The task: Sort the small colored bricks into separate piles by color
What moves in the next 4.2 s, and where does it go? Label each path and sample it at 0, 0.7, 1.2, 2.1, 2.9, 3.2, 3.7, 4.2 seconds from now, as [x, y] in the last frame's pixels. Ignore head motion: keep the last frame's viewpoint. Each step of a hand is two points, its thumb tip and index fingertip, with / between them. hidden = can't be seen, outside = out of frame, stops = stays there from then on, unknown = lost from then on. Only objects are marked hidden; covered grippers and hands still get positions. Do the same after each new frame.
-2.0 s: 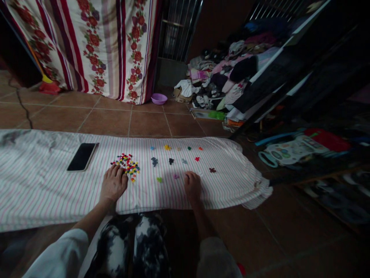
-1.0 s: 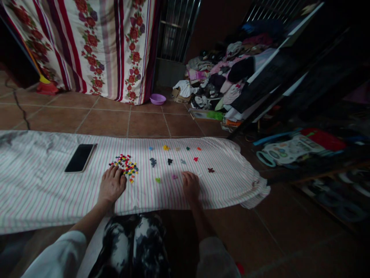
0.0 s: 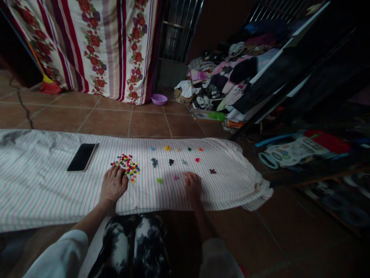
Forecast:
small pink brick: hidden hidden hidden [135, 175] [167, 171] [176, 175] [176, 177] [173, 176]
right hand: [188, 179]/[183, 175] [146, 172]/[142, 172] [137, 172]/[135, 170] [138, 173]/[135, 172] [167, 173]/[164, 170] [177, 174]/[175, 171] [178, 177]/[174, 174] [174, 178]/[172, 174]

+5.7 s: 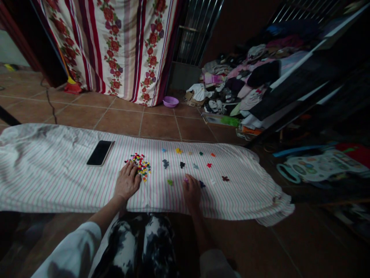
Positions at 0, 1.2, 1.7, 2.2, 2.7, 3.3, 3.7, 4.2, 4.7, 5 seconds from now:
small gray brick: hidden [151, 169] [149, 169] [151, 167] [155, 165] [170, 162] [168, 161] [168, 161] hidden hidden
right hand: [186, 181]/[185, 175] [158, 170]/[154, 169] [151, 170]/[147, 169] [153, 168]/[149, 167] [156, 166]/[153, 164] [171, 164]/[169, 161] [170, 164]/[166, 161] [170, 163]/[166, 160] [165, 163]/[159, 160] [153, 167]/[148, 165]

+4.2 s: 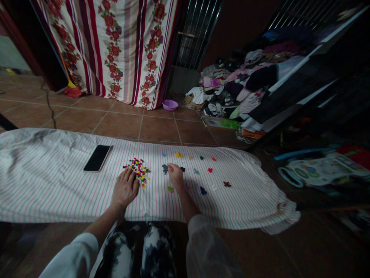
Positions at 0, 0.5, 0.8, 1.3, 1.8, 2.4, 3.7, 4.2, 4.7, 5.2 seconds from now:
small gray brick: hidden hidden hidden hidden [145, 171] [149, 170] [163, 165] [162, 166] hidden hidden
right hand: [170, 168]/[166, 165] [164, 168]/[159, 165] [152, 173]/[147, 171] [148, 172]/[146, 171] [148, 173]/[146, 173] [151, 171]/[149, 171] [161, 168]/[162, 164] [161, 169]/[160, 166] [161, 166]/[158, 164] [147, 173]/[143, 172]

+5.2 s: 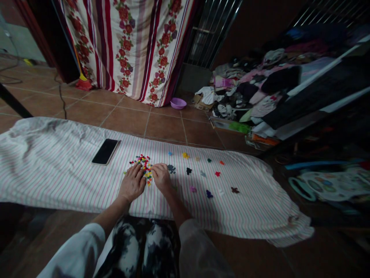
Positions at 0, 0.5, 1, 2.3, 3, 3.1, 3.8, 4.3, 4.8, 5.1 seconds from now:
small gray brick: hidden hidden [149, 167] [156, 165] [171, 165] [171, 165] [172, 164] [174, 165] hidden hidden
right hand: [153, 170]/[149, 170] [153, 172]/[148, 171] [151, 171]/[147, 170] [157, 167]/[155, 166] [173, 166]/[170, 165] [173, 165]/[169, 165] [172, 166]/[171, 163] [173, 174]/[173, 165] [163, 172]/[160, 167] [155, 171]/[153, 166]

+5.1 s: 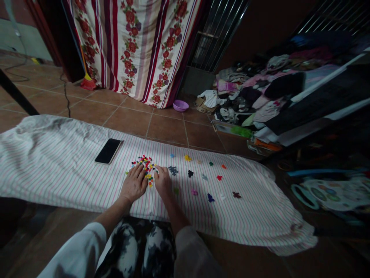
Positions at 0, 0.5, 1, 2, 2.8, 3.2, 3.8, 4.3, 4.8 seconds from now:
small black brick: hidden [154, 169] [159, 169] [190, 170] [189, 172] [189, 172] [191, 172] hidden hidden
right hand: [157, 172]/[155, 167] [155, 169]/[154, 168] [161, 170]/[157, 167] [192, 171]/[188, 168] [187, 174]/[186, 169] [189, 175]/[186, 170] [195, 173]/[191, 169] [216, 178]/[213, 174] [220, 178]/[216, 176]

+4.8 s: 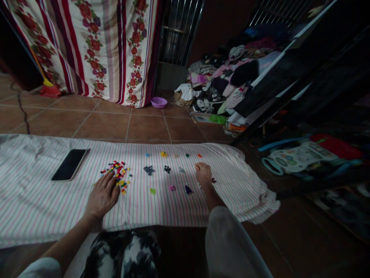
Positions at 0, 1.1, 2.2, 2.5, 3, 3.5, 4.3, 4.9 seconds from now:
right hand: [197, 167]/[194, 166] [181, 169]/[178, 168] [184, 169]/[181, 166] [184, 169]/[181, 167] [184, 170]/[181, 166] [185, 170]/[181, 165] [164, 170]/[160, 169] [168, 168]/[165, 168]

